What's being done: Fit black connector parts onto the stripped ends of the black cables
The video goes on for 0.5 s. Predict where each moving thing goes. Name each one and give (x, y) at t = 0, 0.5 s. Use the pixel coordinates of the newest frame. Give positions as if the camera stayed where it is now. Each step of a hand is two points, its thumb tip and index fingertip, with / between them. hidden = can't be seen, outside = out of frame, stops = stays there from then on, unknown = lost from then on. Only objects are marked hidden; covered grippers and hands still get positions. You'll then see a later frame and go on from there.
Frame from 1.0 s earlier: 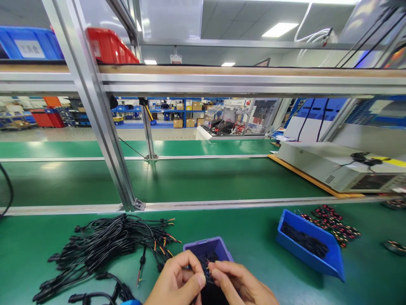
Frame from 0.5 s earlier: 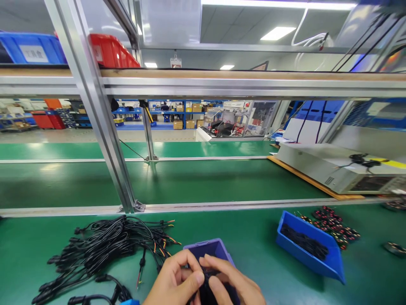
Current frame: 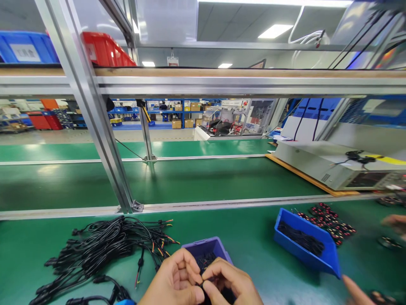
left hand: (207, 298)/(194, 272) (201, 280)/(191, 271)
right hand: (207, 279)/(200, 279) (207, 285)/(203, 254)

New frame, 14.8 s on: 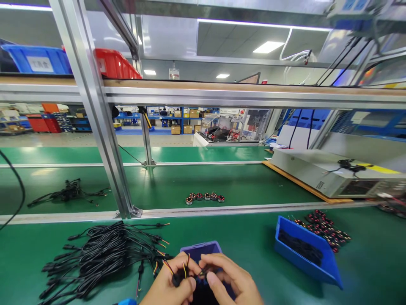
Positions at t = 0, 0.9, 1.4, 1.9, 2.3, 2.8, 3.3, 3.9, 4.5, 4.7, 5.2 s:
bunch of black cables with stripped ends: (179, 278) (182, 279) (183, 273) outside (181, 267) (180, 266) (181, 269) (181, 268) (182, 274) stops
small black connector part: hidden hidden hidden hidden (206, 265) (207, 267) (210, 270) (207, 267) (209, 276) stops
left hand: (200, 272)/(199, 277) (199, 270)/(198, 280) (201, 270)/(196, 276) outside (207, 265)/(200, 273) (202, 267)/(204, 273) (202, 271)/(202, 279) (204, 265)/(200, 275) (204, 273)/(201, 283) stops
right hand: (207, 269)/(199, 255) (206, 291)/(205, 287) (203, 287)/(202, 278) (209, 269)/(206, 266) (212, 262)/(204, 269) (215, 265)/(208, 271) (221, 263)/(210, 269) (215, 263)/(206, 263) (214, 263)/(207, 276) (212, 260)/(208, 273) (210, 265)/(201, 269)

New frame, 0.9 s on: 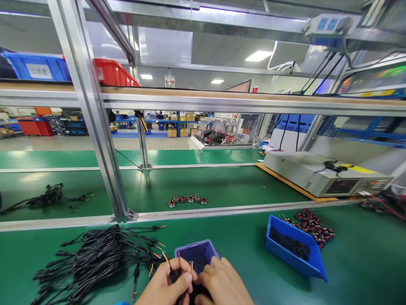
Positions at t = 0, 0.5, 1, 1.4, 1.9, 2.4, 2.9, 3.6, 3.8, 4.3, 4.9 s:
bunch of black cables with stripped ends: (177, 277) (178, 271) outside (176, 265) (176, 265) (176, 268) (176, 267) (177, 273) (177, 274) (177, 273) (175, 270)
small black connector part: hidden hidden hidden (200, 264) (201, 266) (204, 268) (201, 265) (203, 273) (203, 272) (201, 273) (201, 268)
left hand: (193, 267)/(193, 277) (195, 267)/(190, 274) outside (201, 262)/(195, 271) (196, 266)/(198, 271) (197, 269)/(196, 276) (199, 263)/(194, 273) (199, 271)/(195, 281) (199, 272)/(196, 281) (199, 270)/(195, 280) (195, 275)/(193, 278)
right hand: (201, 290)/(199, 285) (198, 286)/(197, 278) (204, 268)/(201, 266) (206, 261)/(198, 268) (209, 263)/(202, 269) (214, 260)/(204, 266) (209, 260)/(200, 261) (207, 260)/(201, 273) (205, 258)/(202, 270) (204, 262)/(195, 267) (212, 256)/(198, 261)

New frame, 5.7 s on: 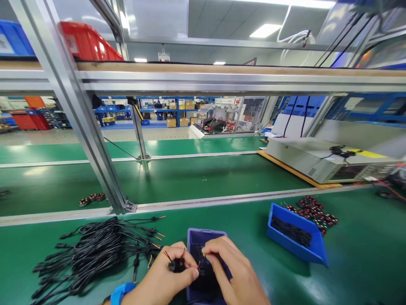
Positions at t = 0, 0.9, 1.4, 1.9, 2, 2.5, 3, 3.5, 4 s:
small black connector part: (204, 265) (198, 262) (202, 262) (201, 269) (200, 267) (200, 268) (197, 279) hidden hidden
left hand: (197, 270)/(195, 274) (191, 263)/(189, 262) (197, 257)/(187, 260) (198, 261)/(187, 262) (198, 261)/(186, 261) (197, 262)/(184, 260) (197, 261)/(191, 274) (188, 249)/(195, 255) (196, 253)/(193, 264)
right hand: (212, 250)/(202, 257) (207, 258)/(195, 259) (205, 264)/(196, 249) (199, 266)/(194, 260) (199, 263)/(197, 262) (208, 265)/(206, 269) (201, 287)/(198, 284) (201, 275)/(198, 270) (203, 266)/(198, 267)

